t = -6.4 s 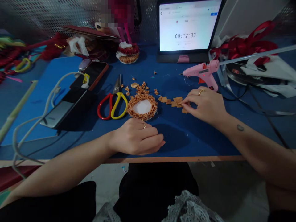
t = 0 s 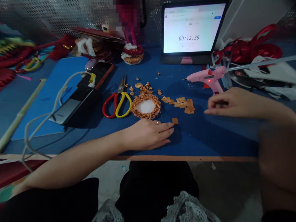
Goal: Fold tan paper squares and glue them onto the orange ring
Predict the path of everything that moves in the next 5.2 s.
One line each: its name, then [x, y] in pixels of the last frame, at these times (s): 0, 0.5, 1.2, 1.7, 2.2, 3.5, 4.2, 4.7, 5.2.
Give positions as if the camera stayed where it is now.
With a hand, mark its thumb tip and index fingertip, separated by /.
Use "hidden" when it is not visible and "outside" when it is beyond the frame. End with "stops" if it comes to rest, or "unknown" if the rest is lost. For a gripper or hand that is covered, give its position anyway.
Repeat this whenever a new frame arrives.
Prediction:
tan paper square: [175, 121] [175, 121] [174, 124] [174, 128] [172, 129] [172, 126] stops
left hand: [169, 141]/[175, 130] [168, 141]/[175, 131] [169, 128]/[167, 126] [169, 131]/[168, 130] [168, 133]/[170, 132] [167, 130]/[171, 130] [166, 130]/[169, 131] [165, 128]/[169, 128] [165, 129]/[170, 128]
right hand: [208, 115]/[215, 114] [182, 123]/[181, 121] [185, 126]/[183, 126] [186, 131]/[184, 131] [187, 137]/[182, 133] [177, 126]/[176, 126] [178, 126]/[175, 128] [177, 127]/[175, 129] [176, 130]/[175, 129]

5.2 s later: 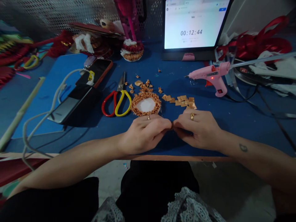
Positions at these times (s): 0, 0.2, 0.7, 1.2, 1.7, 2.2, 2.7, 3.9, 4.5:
left hand: [165, 129]/[170, 127] [165, 127]/[170, 125] [163, 129]/[169, 122] [165, 126]/[169, 120] [166, 126]/[170, 127] [165, 132]/[161, 138] [165, 131]/[166, 135] [168, 135]/[163, 142] [166, 128]/[170, 128]
right hand: [177, 129]/[175, 129] [176, 130]/[171, 129] [171, 130]/[171, 132] [174, 126]/[174, 128] [176, 125]/[174, 124] [171, 133]/[173, 133] [174, 130]/[174, 130] [174, 135]/[171, 134] [175, 129]/[173, 126]

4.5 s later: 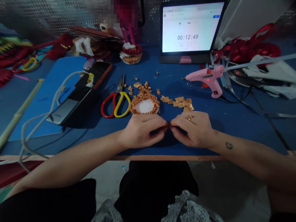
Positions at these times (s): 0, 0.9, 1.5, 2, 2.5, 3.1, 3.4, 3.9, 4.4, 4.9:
tan paper square: [169, 125] [164, 119] [161, 115] [131, 83] [125, 85] stops
tan paper square: hidden hidden hidden [188, 109] [188, 110] [175, 118] [175, 117] [173, 120] [177, 119] [177, 119]
left hand: [164, 128]/[167, 128] [165, 130]/[163, 134] [157, 117]/[159, 117] [133, 81]/[130, 82] [150, 113]/[157, 111] [162, 132]/[170, 128] [165, 135]/[173, 129] [166, 137]/[171, 130] [167, 136]/[174, 128] [171, 141]/[177, 128]
right hand: [172, 129]/[171, 126] [172, 131]/[171, 131] [175, 126]/[175, 125] [190, 104]/[190, 104] [190, 113]/[190, 109] [178, 117]/[179, 119] [178, 116]/[178, 117] [178, 116]/[177, 116] [181, 113]/[178, 113] [188, 103]/[186, 102]

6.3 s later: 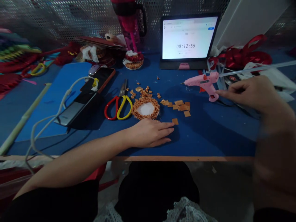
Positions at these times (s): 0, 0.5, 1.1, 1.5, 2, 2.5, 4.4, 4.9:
pink hot glue gun: [204, 81] [204, 80] [206, 104] [201, 109] [201, 110] [203, 109] [225, 82] [212, 85]
left hand: [169, 141]/[174, 130] [169, 140]/[175, 130] [169, 139]/[175, 130] [168, 139]/[175, 130] [168, 139]/[175, 129] [168, 139]/[175, 129] [169, 139]/[175, 129] [166, 142]/[166, 136]
right hand: [217, 93]/[233, 97] [198, 92]/[204, 93] [206, 115]/[206, 111] [203, 120]/[205, 117] [203, 121]/[203, 119] [205, 121]/[203, 118] [215, 96]/[212, 89] [204, 95]/[207, 93]

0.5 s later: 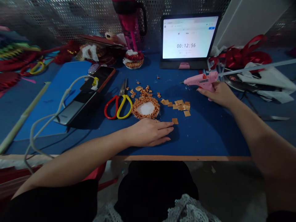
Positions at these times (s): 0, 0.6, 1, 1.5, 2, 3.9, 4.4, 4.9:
pink hot glue gun: [204, 80] [206, 104] [201, 109] [201, 110] [203, 109] [225, 82] [212, 85] [211, 85]
left hand: [169, 140]/[175, 130] [169, 139]/[175, 129] [168, 139]/[175, 130] [168, 139]/[175, 129] [168, 138]/[175, 129] [169, 139]/[175, 129] [166, 142]/[166, 136] [158, 152]/[160, 142]
right hand: [198, 92]/[204, 93] [206, 115]/[206, 111] [203, 120]/[206, 117] [203, 121]/[203, 119] [205, 121]/[203, 118] [216, 96]/[212, 89] [205, 95]/[207, 93] [207, 96]/[213, 96]

